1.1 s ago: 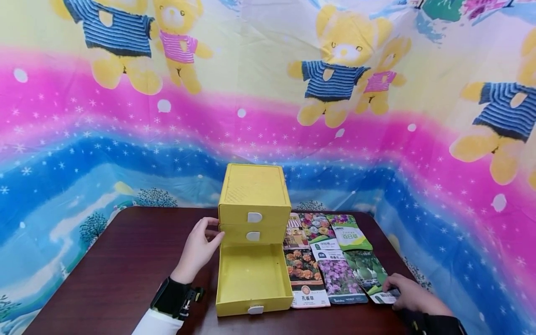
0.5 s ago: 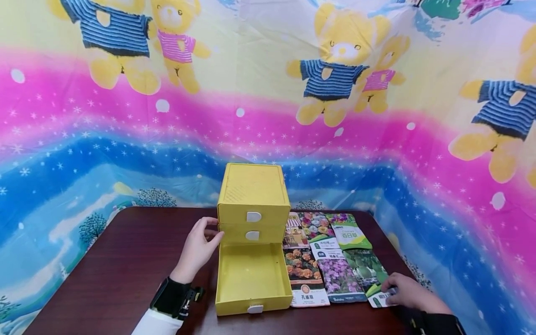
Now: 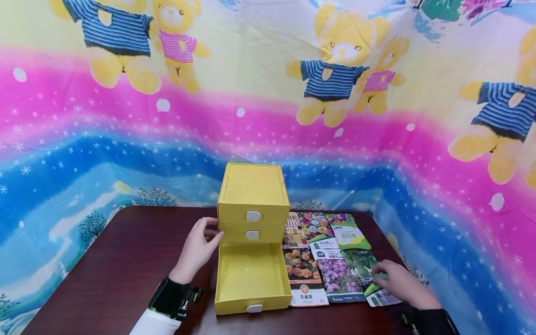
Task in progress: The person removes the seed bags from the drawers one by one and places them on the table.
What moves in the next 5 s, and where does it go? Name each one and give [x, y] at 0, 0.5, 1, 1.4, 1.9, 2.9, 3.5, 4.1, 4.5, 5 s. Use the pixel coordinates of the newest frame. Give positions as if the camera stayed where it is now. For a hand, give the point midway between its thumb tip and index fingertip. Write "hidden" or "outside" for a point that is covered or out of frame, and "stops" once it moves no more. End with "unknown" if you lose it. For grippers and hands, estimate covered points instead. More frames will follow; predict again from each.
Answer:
yellow drawer with white handle: [252, 279] [252, 279] [252, 279] [253, 279] [253, 278] [252, 270] [250, 262] [250, 253] stops
left hand: [221, 228] [221, 239] [220, 265] [219, 275] [219, 278] [217, 267] [217, 258] [218, 245] [218, 240] [219, 237]
right hand: [373, 280] [331, 258] [289, 268] [282, 277] [282, 278] [281, 267] [281, 259] [279, 246] [279, 240] [279, 236]

